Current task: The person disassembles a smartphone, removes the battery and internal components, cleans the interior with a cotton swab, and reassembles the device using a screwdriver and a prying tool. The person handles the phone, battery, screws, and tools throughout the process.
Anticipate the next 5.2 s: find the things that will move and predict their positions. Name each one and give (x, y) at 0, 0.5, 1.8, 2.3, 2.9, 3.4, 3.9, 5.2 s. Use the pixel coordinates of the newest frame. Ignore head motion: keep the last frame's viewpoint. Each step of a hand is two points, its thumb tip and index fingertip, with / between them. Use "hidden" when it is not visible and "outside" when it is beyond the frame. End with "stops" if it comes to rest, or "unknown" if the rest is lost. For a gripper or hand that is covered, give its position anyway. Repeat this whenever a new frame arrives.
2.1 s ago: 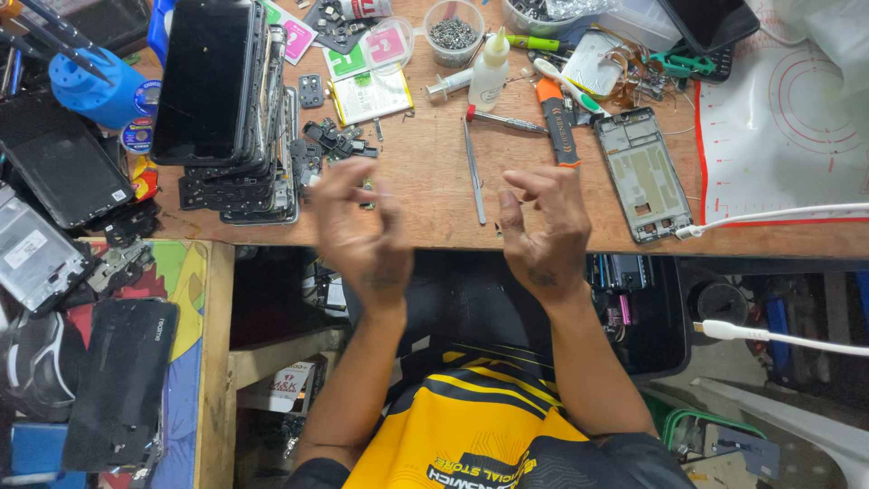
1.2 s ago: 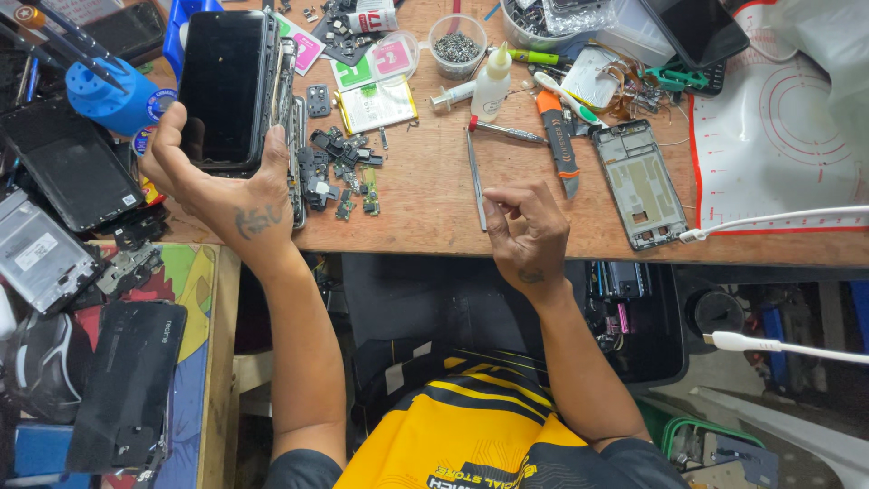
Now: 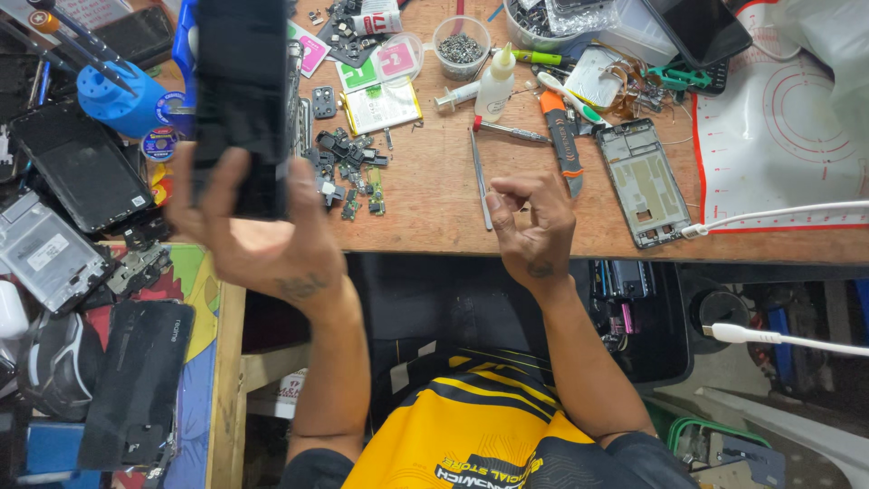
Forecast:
black smartphone body with screen: (242, 102) (479, 157) (480, 174) (480, 182) (478, 190) (464, 162) (522, 171) (492, 195)
left hand: (297, 170)/(251, 155) (482, 217)/(452, 188) (463, 211)/(447, 169) (460, 186)/(446, 156) (456, 168)/(440, 143) (416, 188)/(398, 144) (508, 242)/(494, 212) (476, 220)/(463, 157)
right hand: (490, 196)/(497, 184) (490, 173)/(502, 121) (482, 194)/(492, 139) (476, 232)/(484, 156) (484, 222)/(476, 174) (552, 162)/(568, 120) (506, 197)/(540, 123) (481, 230)/(513, 130)

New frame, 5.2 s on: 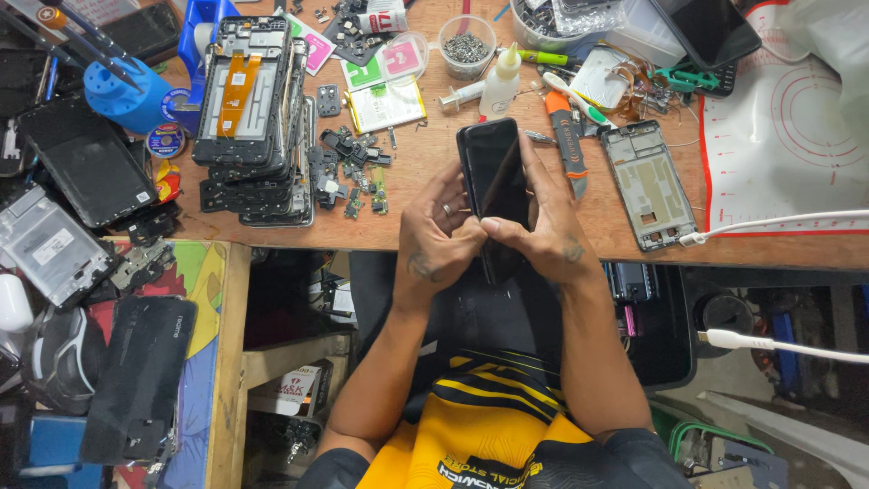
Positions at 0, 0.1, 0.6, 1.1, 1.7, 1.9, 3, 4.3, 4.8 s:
black smartphone body with screen: (496, 194) (491, 201) (517, 187) (500, 184) (463, 185) (460, 186) (460, 186) (450, 190) (449, 191)
black phone back cover: hidden (459, 177) (472, 202) (427, 203) (386, 211) (389, 207) (163, 254) (150, 223) (150, 223)
white and yellow battery with green pull tab: hidden hidden (516, 191) (499, 198) (467, 195) (464, 195) (464, 195) (454, 198) (453, 197)
left hand: (479, 219)/(467, 155) (466, 215)/(452, 141) (448, 200)/(424, 139) (408, 193)/(382, 140) (361, 206)/(312, 159) (365, 204)/(308, 163) (412, 196)/(407, 175) (436, 204)/(423, 161) (443, 209)/(430, 162)
right hand: (484, 230)/(517, 129) (479, 248)/(511, 132) (524, 214)/(495, 164) (530, 177)/(497, 168) (483, 189)/(509, 139) (465, 264)/(466, 208) (222, 322)/(201, 301) (469, 205)/(477, 166) (469, 190)/(476, 167)

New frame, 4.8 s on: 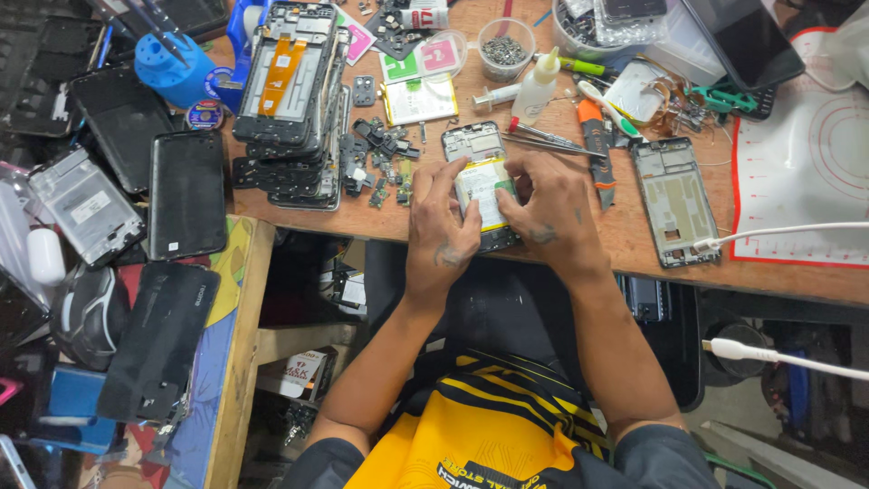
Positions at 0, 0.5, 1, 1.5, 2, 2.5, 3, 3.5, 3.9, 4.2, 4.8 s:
left hand: (474, 205)/(465, 157) (482, 204)/(468, 158) (481, 198)/(473, 159) (503, 199)/(500, 166) (501, 199)/(497, 163) (492, 167)/(503, 148) (490, 164)/(502, 136) (485, 166)/(495, 131) (498, 174)/(497, 129) (497, 175)/(500, 134) (493, 175)/(502, 136)
right hand: (501, 189)/(510, 167) (506, 191)/(507, 172) (497, 198)/(509, 178) (515, 179)/(524, 179) (520, 174)/(530, 176) (518, 180)/(523, 182) (522, 182)/(521, 184) (509, 190)/(524, 178) (512, 174)/(524, 181) (521, 174)/(526, 183) (518, 175)/(533, 176)

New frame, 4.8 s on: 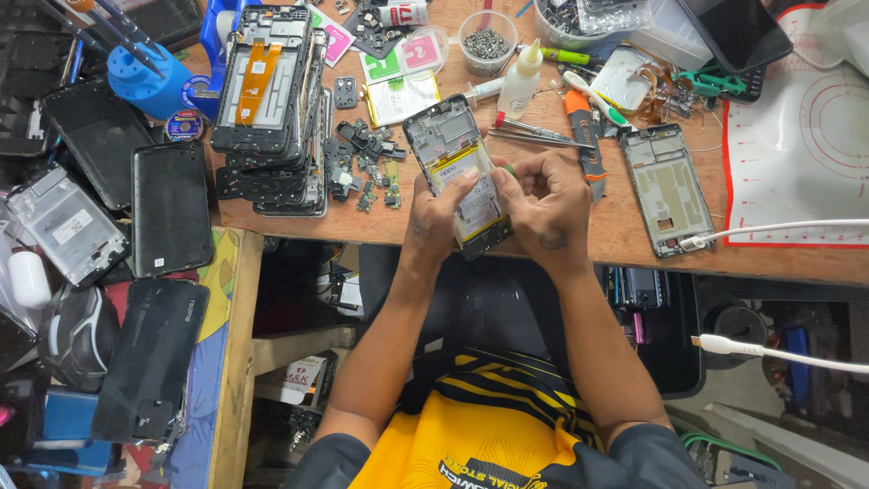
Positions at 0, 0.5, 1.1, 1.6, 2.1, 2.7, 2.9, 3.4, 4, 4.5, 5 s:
black smartphone body with screen: (458, 177) (464, 179) (463, 180) (465, 184) (460, 177) (468, 176) (469, 180) (461, 175) (469, 182) (471, 186) (479, 189)
white and yellow battery with green pull tab: (467, 192) (472, 196) (471, 197) (473, 204) (468, 196) (474, 196) (474, 199) (469, 192) (473, 199) (475, 204) (480, 208)
left hand: (473, 175)/(480, 134) (471, 172)/(484, 137) (462, 173)/(483, 138) (468, 198)/(490, 136) (469, 175)/(478, 122) (472, 169)/(492, 129) (475, 170)/(500, 150) (466, 151)/(485, 131) (466, 152)/(494, 126) (475, 155)/(501, 129) (483, 161)/(516, 138)
right hand: (498, 173)/(513, 173) (490, 164)/(501, 159) (497, 164)/(504, 166) (506, 167)/(513, 168) (491, 190)/(518, 175) (491, 181)/(518, 189) (494, 182)/(514, 188) (484, 211)/(508, 219) (493, 199)/(496, 167) (495, 200)/(512, 210) (508, 206)/(519, 228)

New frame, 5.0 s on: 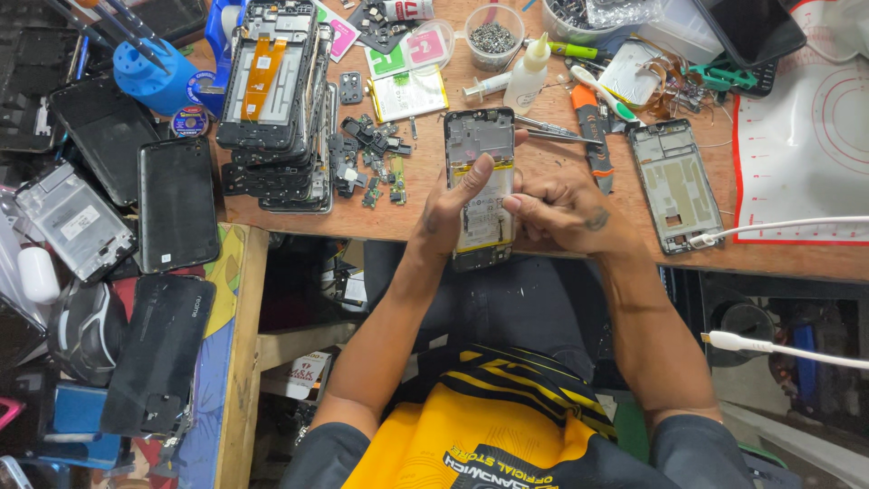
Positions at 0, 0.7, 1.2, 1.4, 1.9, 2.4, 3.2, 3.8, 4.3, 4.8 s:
black smartphone body with screen: (481, 187) (476, 182) (471, 180) (473, 182) (482, 187) (486, 196) (490, 201) (488, 207) stops
white and yellow battery with green pull tab: (482, 206) (480, 201) (477, 199) (478, 201) (484, 207) (488, 219) (494, 227) (494, 232) stops
left hand: (485, 159)/(518, 136) (467, 147)/(508, 124) (468, 150)/(497, 123) (475, 151)/(502, 122) (487, 163)/(518, 131) (500, 201)/(526, 136) (499, 205)/(513, 181) (502, 211)/(514, 182) (500, 217)/(517, 185) (495, 218)/(521, 182)
right hand: (510, 204)/(522, 227) (506, 203)/(528, 219) (495, 193)/(510, 191) (494, 191)/(513, 201) (510, 202)/(513, 218) (514, 205)/(523, 230) (516, 212)/(532, 238) (514, 221)/(522, 244) (515, 228)/(520, 248) (518, 233)/(543, 255)

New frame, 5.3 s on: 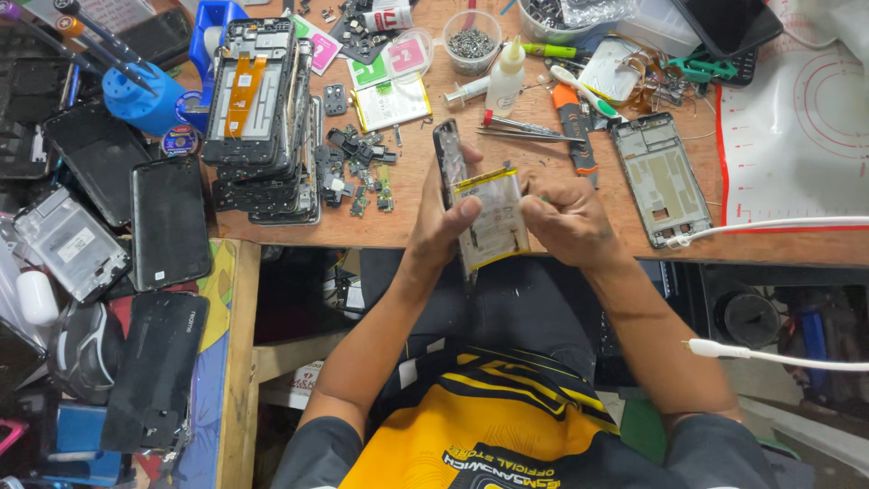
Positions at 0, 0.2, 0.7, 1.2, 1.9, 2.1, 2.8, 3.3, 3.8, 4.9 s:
black smartphone body with screen: (455, 198) (452, 195) (443, 185) (426, 225) (442, 178) (447, 181) (477, 173) stops
white and yellow battery with green pull tab: (492, 217) (497, 215) (529, 210) (566, 175) hidden hidden hidden hidden hidden hidden
left hand: (471, 205)/(473, 155) (474, 200)/(468, 145) (510, 188)/(421, 148) (488, 242)/(402, 172) (396, 147)/(457, 144) (398, 145)/(461, 141) (474, 170)/(472, 131) (482, 158)/(472, 134) (478, 160)/(451, 122) (476, 160)/(451, 117)
right hand: (523, 206)/(536, 224) (521, 215)/(524, 191) (514, 204)/(539, 209) (554, 180)/(561, 170) (370, 308)/(367, 299) (362, 310)/(360, 299) (525, 156)/(526, 142) (502, 141)/(510, 139) (497, 148)/(507, 145) (486, 168)/(498, 167)

